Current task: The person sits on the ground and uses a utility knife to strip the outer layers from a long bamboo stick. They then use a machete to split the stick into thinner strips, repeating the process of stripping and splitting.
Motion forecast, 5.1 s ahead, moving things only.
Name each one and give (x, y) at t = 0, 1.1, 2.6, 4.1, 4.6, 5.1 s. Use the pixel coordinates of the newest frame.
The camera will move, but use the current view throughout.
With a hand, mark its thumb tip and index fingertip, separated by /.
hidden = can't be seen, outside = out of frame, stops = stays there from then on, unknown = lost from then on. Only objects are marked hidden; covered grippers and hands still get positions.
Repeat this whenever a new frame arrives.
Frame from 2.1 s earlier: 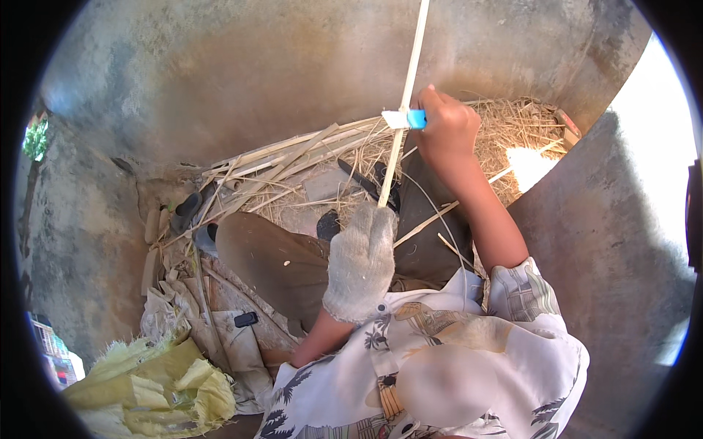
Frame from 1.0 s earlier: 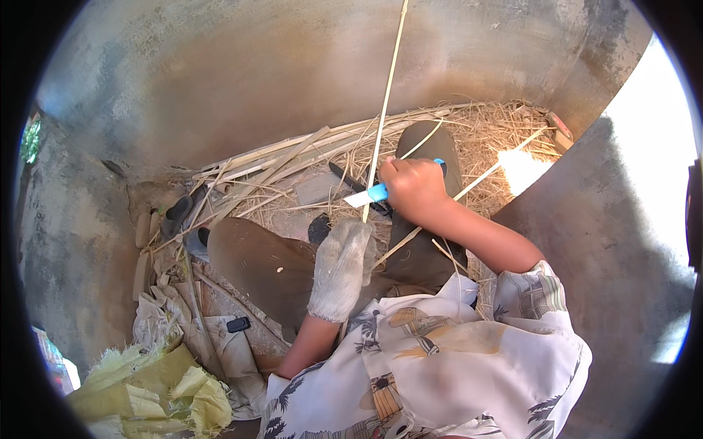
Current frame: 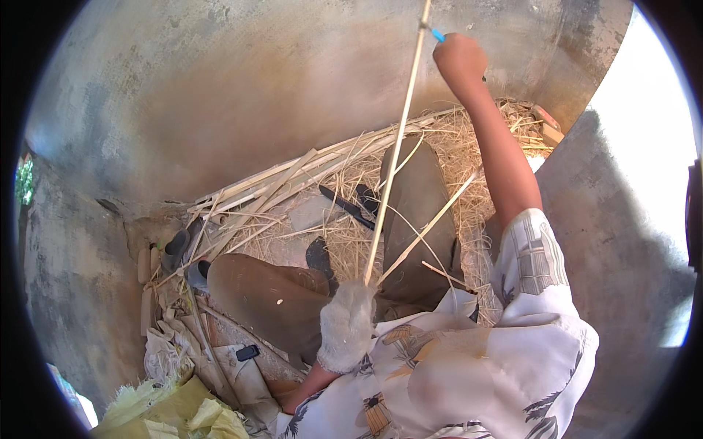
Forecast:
long bamboo stick: (400, 137) (379, 139) (360, 137) (356, 137) (374, 136) (308, 169)
blue utility knife: (448, 44) (399, 156) (395, 47) (386, 145) (411, 53) (339, 104)
left hand: (366, 299)/(368, 292) (364, 264)/(363, 259) (357, 295)/(359, 299) (353, 285)/(349, 286) (359, 300)/(356, 292) (319, 268)/(331, 264)
right hand: (441, 50)/(441, 54) (381, 140)/(387, 152) (392, 50)/(392, 57) (384, 137)/(387, 140) (408, 55)/(408, 58) (328, 115)/(337, 123)

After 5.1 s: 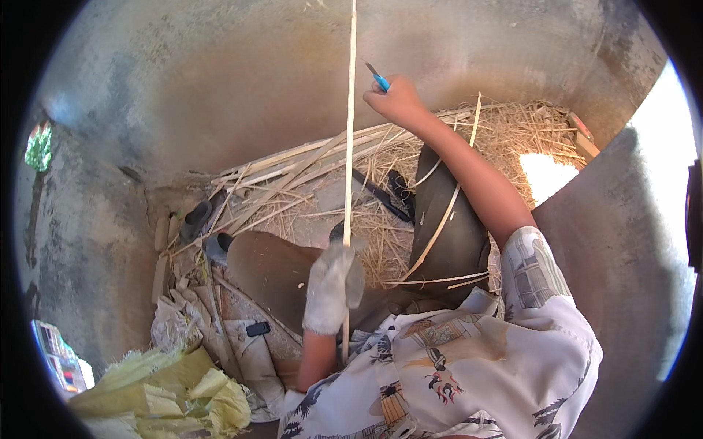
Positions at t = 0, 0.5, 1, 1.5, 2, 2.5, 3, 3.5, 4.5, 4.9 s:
long bamboo stick: (349, 148) (327, 152) (334, 150) (320, 151) (356, 161) (404, 161) (377, 175) (327, 175) (350, 172) (376, 167)
blue utility knife: (384, 86) (354, 109) (362, 99) (344, 131) (383, 84) (437, 51) (438, 64) (352, 147) (373, 59) outside
left hand: (350, 252)/(362, 248) (326, 161)/(339, 162) (336, 161)/(347, 165) (325, 164)/(335, 171) (360, 184)/(361, 188) (404, 203)/(395, 192) (379, 192)/(385, 192) (334, 183)/(339, 183) (359, 187)/(365, 193) (376, 201)/(383, 201)
right hand: (372, 96)/(381, 104) (330, 108)/(337, 113) (331, 85)/(341, 100) (337, 132)/(338, 131) (379, 89)/(381, 93) (437, 53)/(438, 56) (426, 64)/(430, 70) (342, 147)/(343, 144) (370, 60)/(372, 62) outside

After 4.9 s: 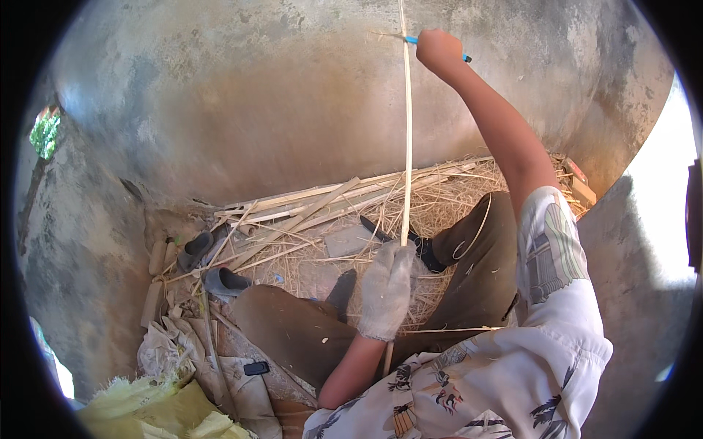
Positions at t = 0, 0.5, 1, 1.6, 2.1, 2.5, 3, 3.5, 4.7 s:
long bamboo stick: (405, 219) (388, 227) (392, 223) (388, 223) (394, 222) (414, 219) (374, 228) (387, 231) (393, 222)
blue utility knife: (427, 45) (416, 196) (416, 96) (416, 105) (421, 149) (443, 50) (402, 203) (411, 152) (421, 76)
left hand: (405, 251)/(409, 251) (393, 241)/(395, 238) (395, 245)/(398, 243) (384, 246)/(392, 245) (395, 246)/(395, 245) (415, 254)/(414, 252) (376, 240)/(382, 244) (390, 247)/(393, 246) (396, 251)/(396, 249)
right hand: (426, 50)/(428, 53) (413, 187)/(417, 189) (414, 95)/(415, 99) (416, 105)/(418, 108) (415, 148)/(415, 149) (437, 54)/(437, 57) (402, 199)/(406, 200) (409, 154)/(411, 158) (416, 85)/(418, 89)

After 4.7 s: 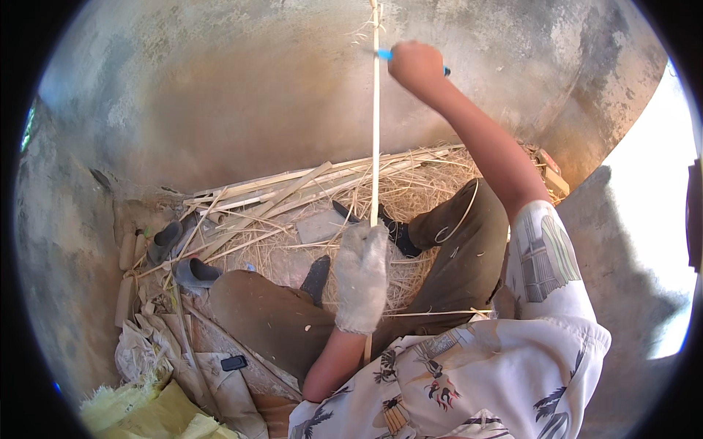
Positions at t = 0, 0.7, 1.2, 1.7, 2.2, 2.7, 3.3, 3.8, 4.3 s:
long bamboo stick: (375, 203) (397, 205) (358, 205) (405, 211) (388, 204) (397, 201) (321, 228) (159, 280) (192, 256)
blue utility knife: (403, 59) (427, 48) (383, 131) (434, 10) (423, 60) (437, 41) (382, 213) (383, 270) (407, 259)
left hand: (379, 233)/(377, 232) (402, 232)/(400, 228) (362, 223)/(373, 228) (399, 238)/(408, 247) (395, 238)/(391, 239) (398, 246)/(392, 244) (333, 215)/(322, 184) (158, 229)/(167, 196) (183, 268)/(197, 233)
right hand: (398, 68)/(399, 72) (424, 53)/(425, 57) (379, 128)/(383, 130) (424, 16)/(427, 18) (422, 57)/(423, 62) (431, 41)/(432, 44) (364, 204)/(366, 208) (385, 268)/(386, 262) (377, 263)/(377, 254)

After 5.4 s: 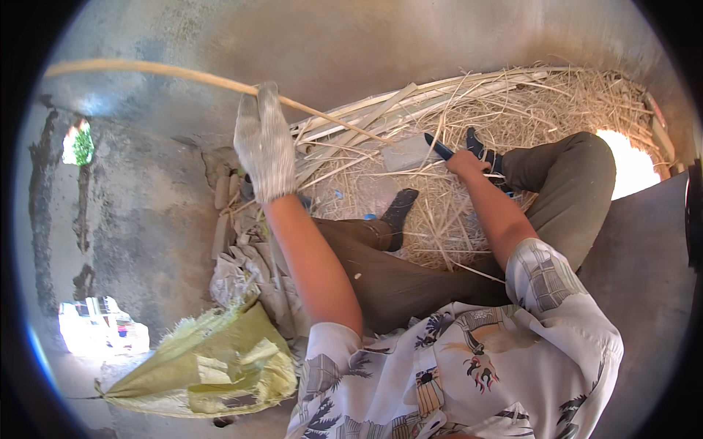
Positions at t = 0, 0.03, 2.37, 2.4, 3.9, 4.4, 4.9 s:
long bamboo stick: (253, 91) (249, 93) (313, 149) (315, 147) (320, 145) (338, 177) (333, 165)
black machete: (446, 153) (441, 150) (435, 97) (408, 142) (421, 173) (391, 96) (402, 141)
left hand: (270, 87)/(270, 94) (270, 88)/(271, 94) (249, 99)/(261, 92) (248, 101)/(259, 95) (227, 112)/(250, 100) (245, 101)/(264, 98) (239, 107)/(259, 106)
right hand: (454, 164)/(460, 163) (453, 163)/(458, 162) (417, 154)/(421, 161) (415, 165)/(420, 171) (415, 183)/(433, 190) (395, 117)/(407, 133) (413, 156)/(428, 168)

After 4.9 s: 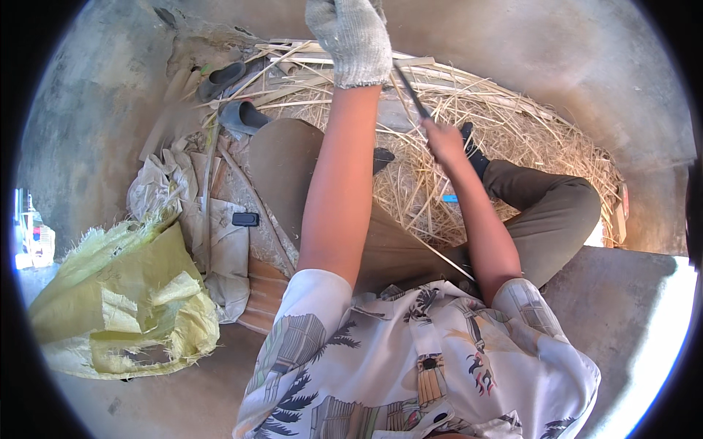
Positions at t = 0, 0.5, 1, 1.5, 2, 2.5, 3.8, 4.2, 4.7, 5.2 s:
long bamboo stick: (393, 81) (408, 82) (328, 16) (231, 94) (239, 119) (365, 24) (395, 38) (403, 47) (446, 62) (430, 61)
black machete: (416, 101) (418, 127) (395, 98) (368, 102) (416, 107) (433, 131) (421, 120) (425, 123) (449, 120) (468, 118)
left hand: outside outside outside (43, 154)/(60, 134) unknown
right hand: (421, 121)/(429, 139) (418, 143)/(424, 157) (402, 130)/(412, 147) (379, 132)/(391, 153) (411, 125)/(413, 138) (426, 139)/(426, 149) (419, 136)/(415, 151) (417, 144)/(412, 162) (437, 137)/(432, 154) (430, 134)/(423, 150)

